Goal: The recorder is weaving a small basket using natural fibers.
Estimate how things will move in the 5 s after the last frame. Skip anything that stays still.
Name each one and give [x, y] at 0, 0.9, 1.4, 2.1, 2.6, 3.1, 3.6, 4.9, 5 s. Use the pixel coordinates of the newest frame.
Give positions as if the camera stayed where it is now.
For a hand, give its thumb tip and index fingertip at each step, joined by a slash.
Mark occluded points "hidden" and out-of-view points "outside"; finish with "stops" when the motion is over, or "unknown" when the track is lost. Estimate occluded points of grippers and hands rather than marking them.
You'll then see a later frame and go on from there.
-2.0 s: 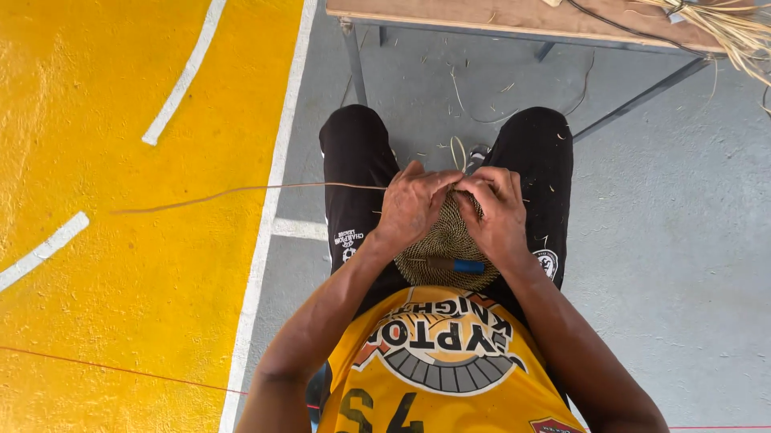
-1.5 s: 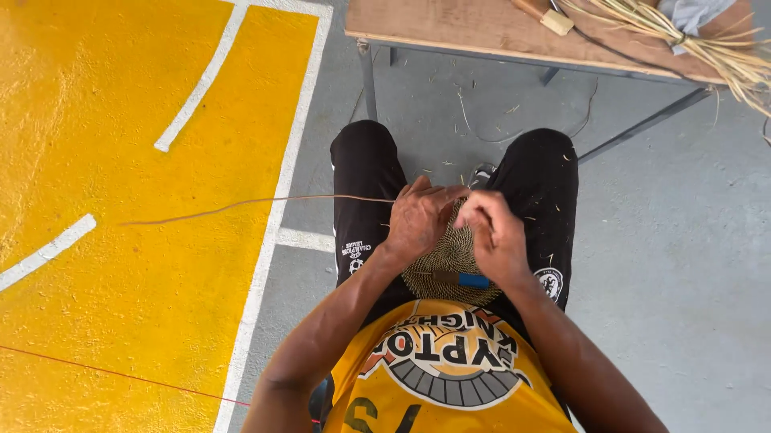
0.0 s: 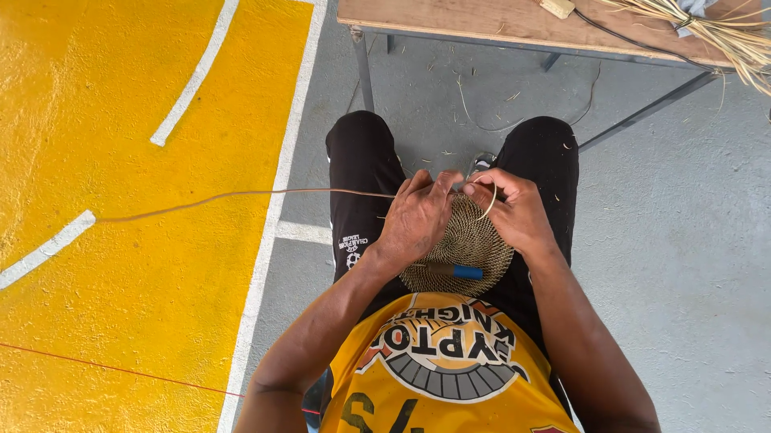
left hand: [450, 198]/[456, 174] [457, 201]/[471, 189] [452, 195]/[463, 183] [455, 195]/[465, 186] [444, 198]/[454, 168] [446, 199]/[452, 175] [443, 193]/[445, 189] [448, 196]/[459, 180] [451, 189]/[457, 180]
right hand: [467, 189]/[467, 186] [468, 181]/[469, 179] [465, 200]/[466, 197] [502, 233]/[502, 230] [473, 178]/[472, 167] [464, 185]/[462, 181] [461, 208]/[467, 192] [459, 229]/[451, 223] [470, 245]/[462, 239]

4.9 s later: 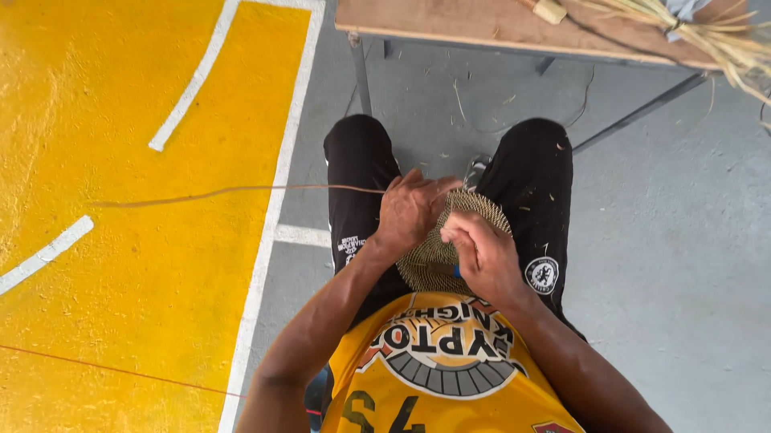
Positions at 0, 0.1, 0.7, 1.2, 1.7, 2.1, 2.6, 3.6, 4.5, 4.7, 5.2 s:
blue-handled tool: [448, 269] [448, 269] [448, 269] [448, 269] [448, 269] [448, 269] [448, 269] [474, 260] [452, 241] stops
left hand: [445, 195]/[456, 180] [448, 189]/[454, 180] [443, 192]/[450, 168] [461, 186]/[451, 188] [446, 192]/[454, 176] [450, 195]/[446, 191] [455, 197]/[449, 195] [451, 191]/[452, 187] [451, 192]/[453, 187] [445, 191]/[451, 187] [444, 190]/[449, 188]
right hand: [457, 227]/[449, 221] [467, 242]/[460, 236] [475, 185]/[485, 165] [459, 197]/[462, 188] [458, 198]/[464, 195] [462, 193]/[460, 192] [466, 195]/[463, 194] [466, 252]/[471, 239] [463, 221]/[445, 216] [462, 220]/[444, 215] [465, 208]/[444, 210]

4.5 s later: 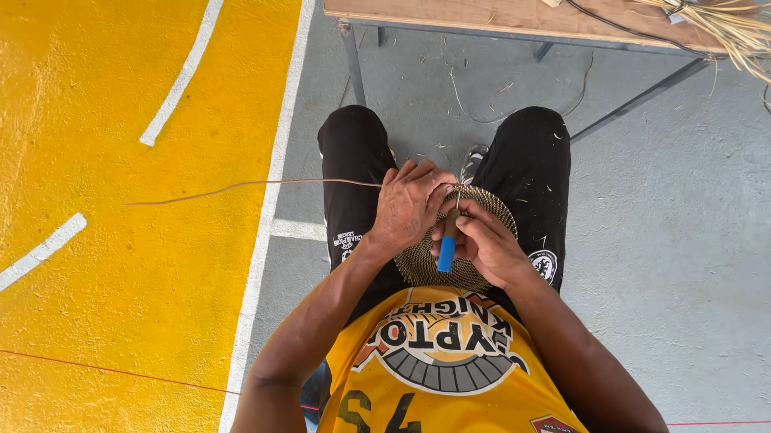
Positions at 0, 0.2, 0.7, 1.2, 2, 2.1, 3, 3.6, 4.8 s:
small round woven basket: [455, 238] [455, 239] [453, 241] [449, 226] [440, 221] [441, 221] [442, 225] [440, 227] [471, 221]
wooden-handled knife: outside outside outside outside outside outside outside outside [552, 5]
left hand: [447, 187]/[449, 183] [441, 187]/[447, 183] [440, 186]/[445, 184] [436, 176]/[438, 173] [434, 178]/[432, 170] [435, 179]/[431, 171] [434, 185]/[429, 181] [435, 188]/[427, 181] [459, 66]/[444, 48]
right hand: [460, 217]/[442, 212] [459, 216]/[440, 211] [462, 204]/[440, 206] [434, 257]/[440, 238] outside outside outside outside [514, 20]/[517, 10]

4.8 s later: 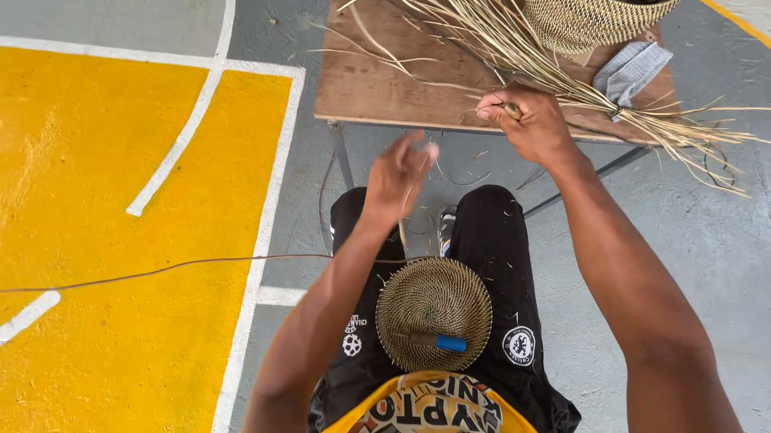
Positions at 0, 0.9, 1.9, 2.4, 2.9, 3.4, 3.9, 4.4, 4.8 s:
wooden-handled knife: [511, 111] [550, 76] [529, 221] [485, 251] [478, 253] [482, 250] [493, 256] [488, 267] [490, 268]
long pale fiber strand: [443, 85] [277, 147] [398, 247] [417, 230] [399, 252] [394, 251] [464, 241] [474, 274] [475, 275]
left hand: [434, 155]/[419, 136] [169, 194]/[197, 189] [465, 257]/[463, 252] [456, 249]/[457, 258] [457, 258]/[450, 256] [452, 266]/[447, 260] [452, 256]/[450, 263] [461, 274]/[463, 287] [461, 278]/[464, 291]
right hand: [479, 115]/[481, 106] [533, 73]/[531, 72] [505, 228]/[502, 214] [485, 257]/[479, 251] [477, 258]/[473, 243] [480, 257]/[477, 242] [491, 254]/[485, 245] [482, 266]/[483, 250] [484, 271]/[482, 252]

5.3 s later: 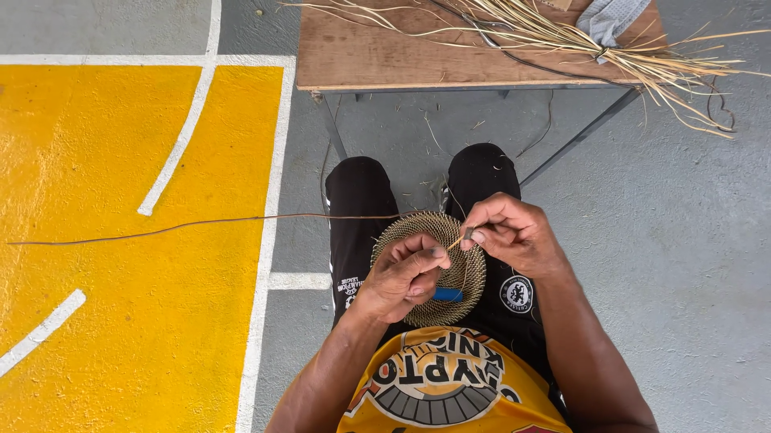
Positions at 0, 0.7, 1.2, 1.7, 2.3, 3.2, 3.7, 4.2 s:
wooden-handled knife: [471, 233] [466, 239] [472, 243] [463, 234] [496, 252] [420, 234] [433, 52] [423, 34]
long pale fiber strand: [454, 245] [454, 248] [456, 250] [448, 224] [450, 231] [414, 231] [420, 220] [425, 224]
left hand: [438, 251]/[440, 263] [440, 255]/[443, 266] [438, 258]/[440, 270] [445, 238]/[444, 248] [435, 249]/[433, 261] [407, 238]/[409, 249] [399, 241]/[405, 246] [409, 244]/[415, 241]
right hand: [472, 238]/[470, 227] [467, 245]/[466, 229] [474, 240]/[472, 231] [460, 242]/[451, 229] [475, 220]/[469, 217] [419, 235]/[418, 233] [436, 54]/[433, 46] [430, 44]/[431, 20]

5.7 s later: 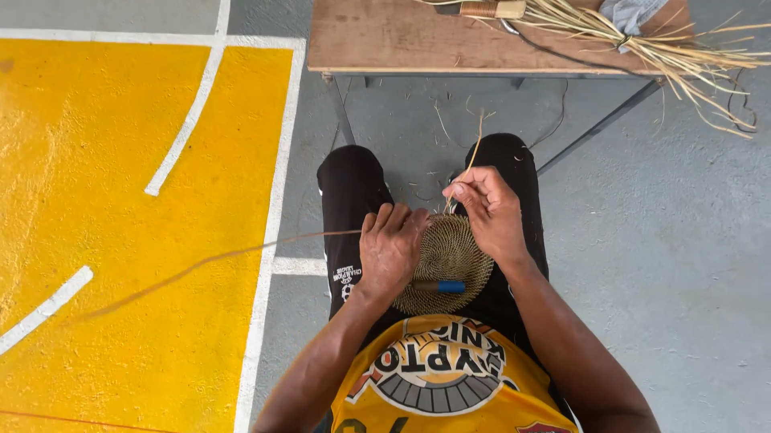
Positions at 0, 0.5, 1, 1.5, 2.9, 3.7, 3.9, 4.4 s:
long pale fiber strand: [472, 159] [465, 165] [461, 169] [454, 181] [451, 198] [520, 275] [531, 273] [462, 201]
right hand: [456, 188]/[458, 183] [452, 193]/[453, 190] [452, 196]/[450, 194] [450, 205]/[443, 210] [444, 223]/[446, 215] [739, 355]/[708, 345] [538, 216]/[528, 204] [457, 205]/[455, 196]

